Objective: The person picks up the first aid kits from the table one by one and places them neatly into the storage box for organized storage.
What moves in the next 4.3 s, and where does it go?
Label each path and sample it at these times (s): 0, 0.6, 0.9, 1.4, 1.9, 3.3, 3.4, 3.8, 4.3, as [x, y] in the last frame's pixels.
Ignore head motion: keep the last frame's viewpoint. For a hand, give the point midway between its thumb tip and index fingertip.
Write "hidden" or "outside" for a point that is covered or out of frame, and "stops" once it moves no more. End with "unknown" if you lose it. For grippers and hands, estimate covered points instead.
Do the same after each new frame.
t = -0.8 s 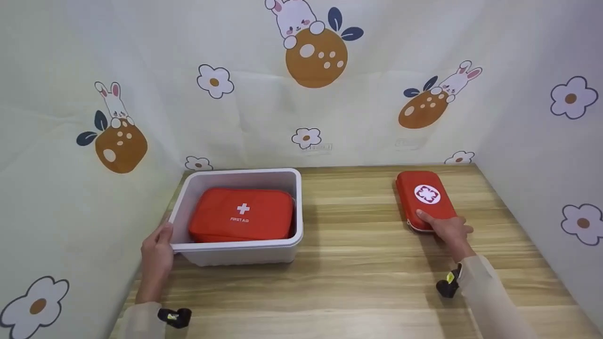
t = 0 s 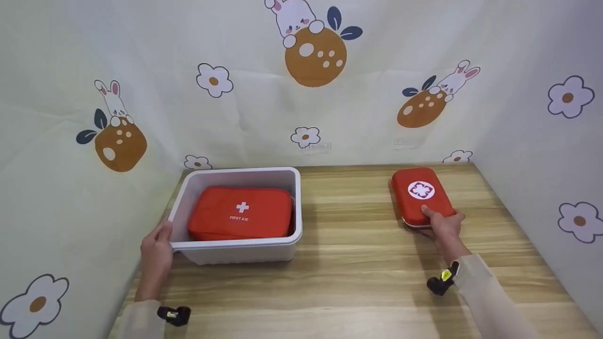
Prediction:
red first aid case with round white emblem: [422, 196] [411, 189] [398, 186] [374, 179] [350, 174] [253, 199] [249, 200] [243, 204] [241, 202]
right hand: [435, 212] [426, 204] [419, 197] [397, 187] [375, 184] [286, 188] [282, 188] [275, 189] [275, 190]

